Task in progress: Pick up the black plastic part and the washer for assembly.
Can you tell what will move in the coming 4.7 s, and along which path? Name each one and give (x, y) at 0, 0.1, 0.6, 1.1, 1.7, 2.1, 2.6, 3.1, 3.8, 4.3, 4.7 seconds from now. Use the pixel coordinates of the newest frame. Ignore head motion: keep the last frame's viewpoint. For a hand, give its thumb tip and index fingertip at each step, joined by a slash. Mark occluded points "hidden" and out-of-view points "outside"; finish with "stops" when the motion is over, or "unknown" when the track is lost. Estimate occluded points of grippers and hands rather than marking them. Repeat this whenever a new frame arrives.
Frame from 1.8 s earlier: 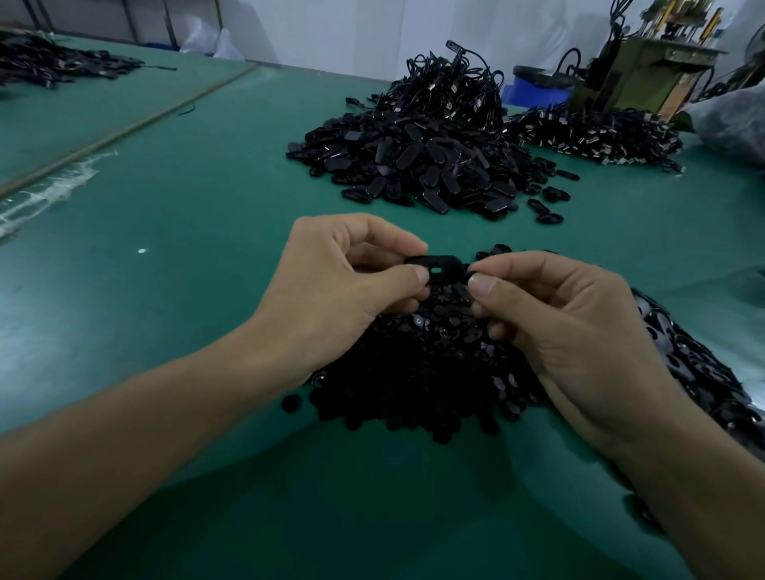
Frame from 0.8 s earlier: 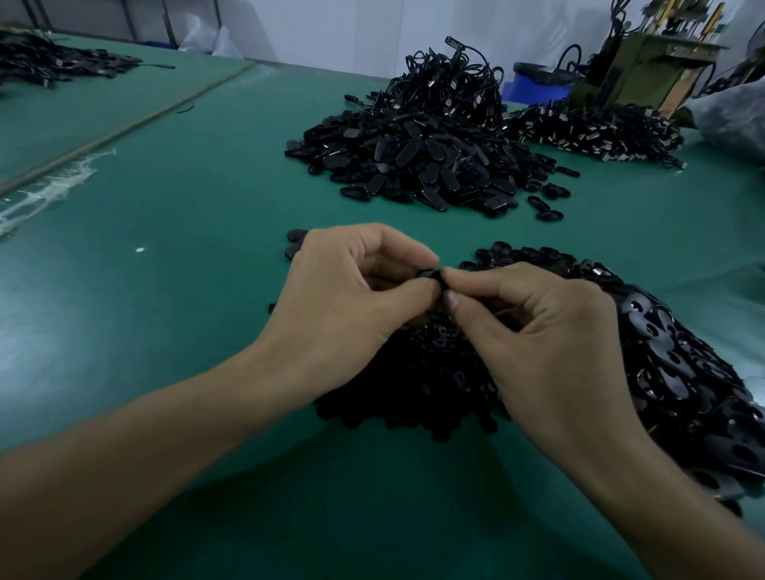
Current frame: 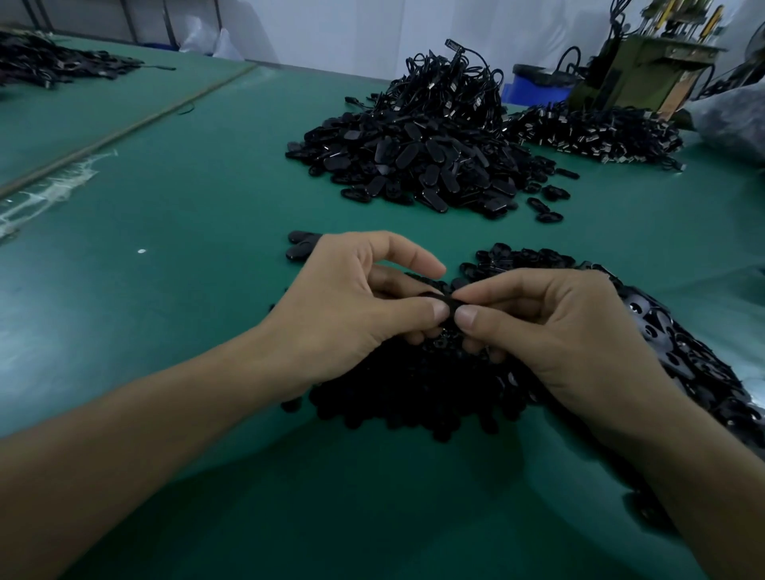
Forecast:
black oval plastic part: (440, 303) (441, 303) (439, 308) (356, 224) (308, 241) hidden hidden hidden hidden (303, 241) hidden
black oval plastic part: hidden hidden hidden hidden hidden hidden hidden hidden (450, 259) (461, 289) (410, 260)
left hand: (443, 313)/(441, 278) (444, 314)/(439, 275) (440, 317)/(437, 283) (356, 238)/(353, 212) (308, 248)/(304, 230) (334, 235)/(341, 231) (386, 265)/(389, 266) (372, 260)/(375, 262) (441, 285)/(443, 257) (459, 283)/(451, 282) (401, 255)/(397, 253)
right hand: (455, 317)/(453, 305) (456, 320)/(455, 309) (450, 317)/(454, 313) (518, 285)/(511, 261) (501, 308)/(495, 291) (501, 312)/(501, 284) (501, 312)/(497, 291) (526, 266)/(517, 278) (470, 283)/(459, 253) (468, 281)/(458, 262) (442, 333)/(443, 329)

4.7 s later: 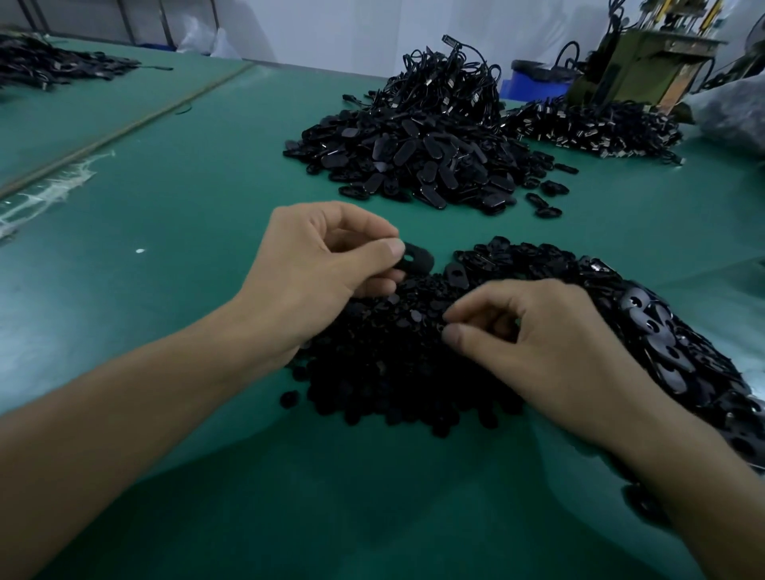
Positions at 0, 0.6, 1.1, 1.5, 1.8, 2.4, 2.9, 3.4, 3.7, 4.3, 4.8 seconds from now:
black oval plastic part: (408, 256) (394, 244) (418, 251) (434, 263) (446, 263) (445, 265) (450, 261) (430, 249) (432, 255) (442, 270) (446, 275)
small round black washer: hidden hidden (459, 276) (466, 263) (462, 260) (466, 258) (470, 257) (470, 255) (468, 260) (457, 265) hidden
left hand: (398, 251)/(394, 249) (382, 248)/(383, 236) (405, 258)/(407, 239) (420, 271)/(425, 251) (441, 278)/(448, 253) (442, 281)/(446, 257) (439, 270)/(443, 250) (415, 258)/(420, 241) (414, 262)/(425, 241) (436, 278)/(446, 255) (440, 283)/(456, 258)
right hand: (440, 328)/(441, 324) (439, 314)/(436, 326) (466, 288)/(454, 271) (464, 275)/(469, 269) (461, 270)/(466, 267) (454, 270)/(457, 269) (475, 258)/(462, 270) (490, 268)/(485, 264) (486, 272)/(482, 258) (457, 274)/(458, 270) (458, 276)/(455, 267)

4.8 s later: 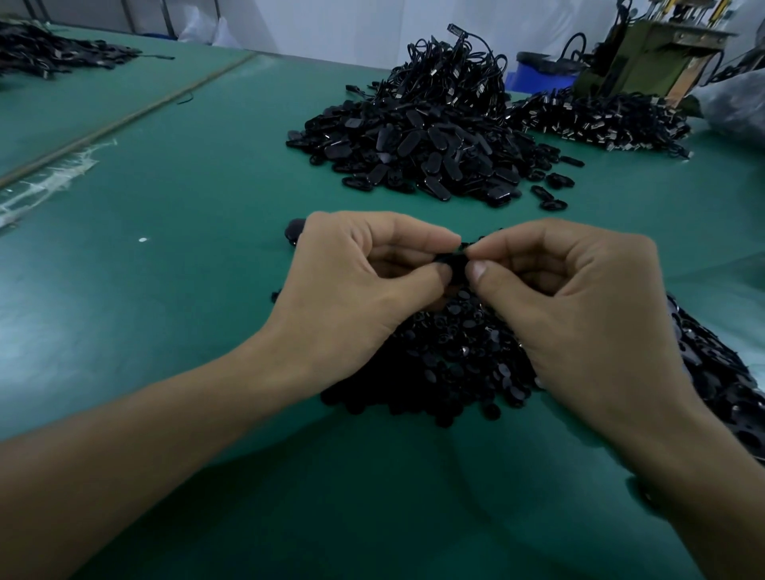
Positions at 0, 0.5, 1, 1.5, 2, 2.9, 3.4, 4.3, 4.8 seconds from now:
black oval plastic part: (452, 264) (445, 270) (435, 270) (424, 277) (438, 283) (393, 237) (310, 227) stops
left hand: (445, 273)/(462, 247) (445, 277)/(463, 248) (440, 275)/(462, 250) (436, 285)/(445, 267) (439, 294)/(441, 265) (391, 242)/(390, 223) (315, 227)/(305, 210) (402, 240)/(396, 240) (437, 279)/(446, 265)
right hand: (464, 266)/(462, 256) (458, 273)/(457, 271) (452, 280)/(443, 261) (444, 291)/(427, 264) (449, 301)/(449, 285) (505, 258)/(491, 233) (543, 285)/(544, 278) (513, 254)/(502, 236) (479, 267)/(477, 251)

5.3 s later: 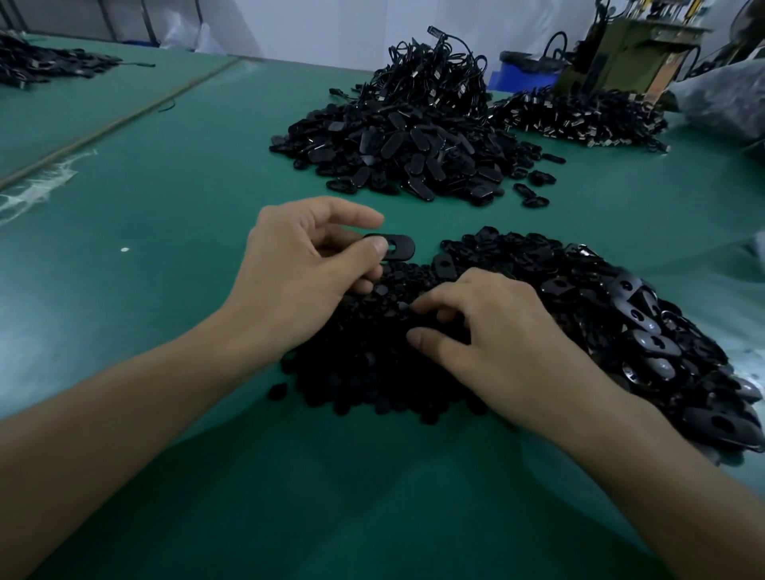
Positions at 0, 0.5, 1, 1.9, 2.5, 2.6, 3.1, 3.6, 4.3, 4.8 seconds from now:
black oval plastic part: (388, 248) (389, 252) (402, 260) (410, 259) (417, 266) (417, 265) (409, 273) (414, 276) (416, 283) (408, 284)
small round black washer: hidden hidden hidden (454, 258) (433, 264) hidden hidden hidden hidden hidden
left hand: (379, 243)/(383, 228) (379, 251)/(385, 239) (390, 257)/(392, 241) (402, 269)/(402, 249) (421, 275)/(423, 257) (421, 275)/(423, 257) (422, 284)/(427, 266) (425, 292)/(421, 249) (425, 300)/(425, 274) (415, 296)/(417, 271)
right hand: (405, 330)/(406, 309) (421, 311)/(412, 295) (427, 282)/(428, 278) (458, 263)/(456, 256) (435, 270)/(432, 267) (434, 272)/(428, 267) (430, 284)/(417, 270) (427, 285)/(421, 263) (428, 298)/(431, 288) (425, 297)/(421, 285)

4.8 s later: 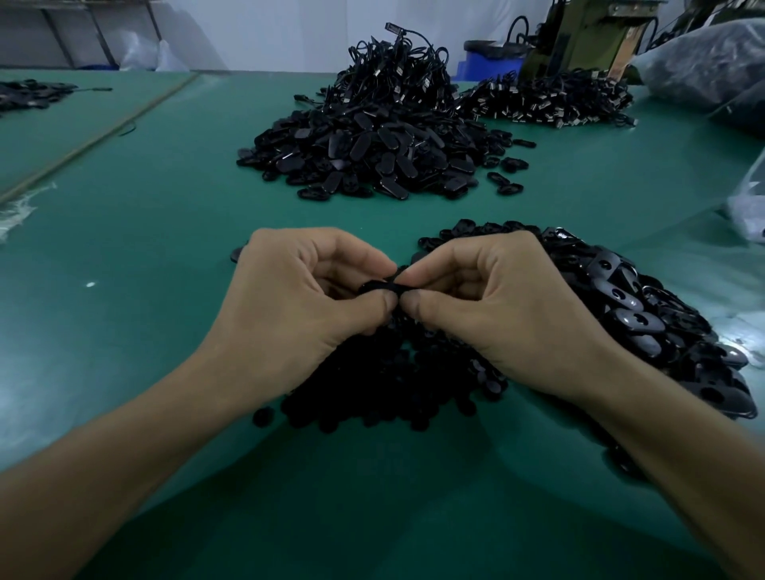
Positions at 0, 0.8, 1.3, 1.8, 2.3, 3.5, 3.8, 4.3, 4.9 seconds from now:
black oval plastic part: (384, 289) (271, 244) hidden hidden hidden hidden hidden hidden hidden
black oval plastic part: hidden hidden (436, 256) (400, 256) (365, 255) (390, 272) stops
left hand: (393, 301)/(391, 276) (275, 247)/(266, 227) (373, 262)/(373, 257) (386, 266)/(384, 247) (352, 259)/(355, 246) (380, 278)/(382, 262) (382, 279)/(384, 265) (391, 280)/(389, 260) (398, 280)/(403, 262)
right hand: (402, 300)/(397, 289) (518, 258)/(518, 288) (458, 242)/(452, 246) (429, 258)/(418, 259) (393, 321)/(385, 317) (418, 281)/(413, 264) (428, 268)/(409, 249) (420, 272)/(418, 265) (414, 274)/(410, 269)

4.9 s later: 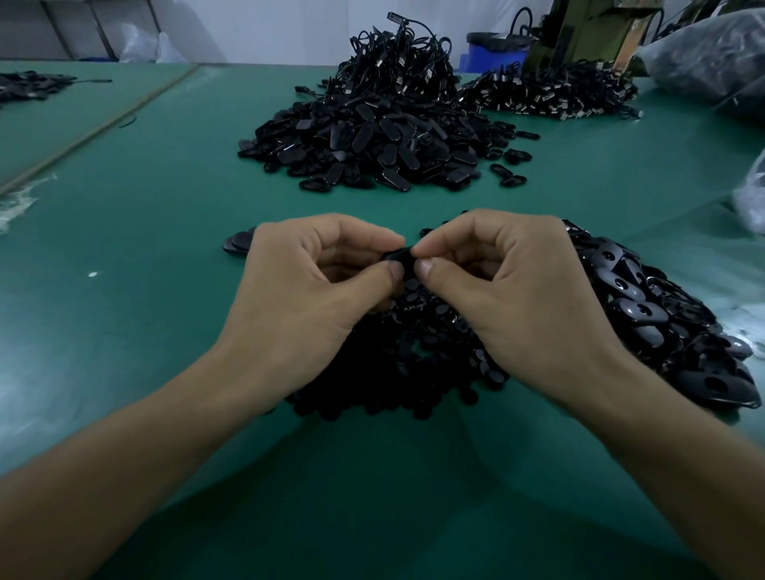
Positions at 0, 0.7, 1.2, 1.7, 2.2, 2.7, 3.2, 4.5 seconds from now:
black oval plastic part: (398, 259) (381, 268) (392, 273) (394, 277) (388, 285) (270, 220) (269, 235) hidden
left hand: (400, 269)/(405, 251) (401, 277)/(403, 261) (401, 293)/(401, 262) (405, 292)/(399, 270) (401, 294)/(399, 273) (267, 222)/(265, 196) (273, 236)/(251, 199) (389, 270)/(392, 259)
right hand: (416, 263)/(412, 258) (405, 276)/(389, 265) (412, 283)/(408, 271) (407, 285)/(413, 280) (406, 291)/(405, 285) (470, 273)/(468, 270) (463, 280)/(463, 281) (415, 276)/(414, 256)

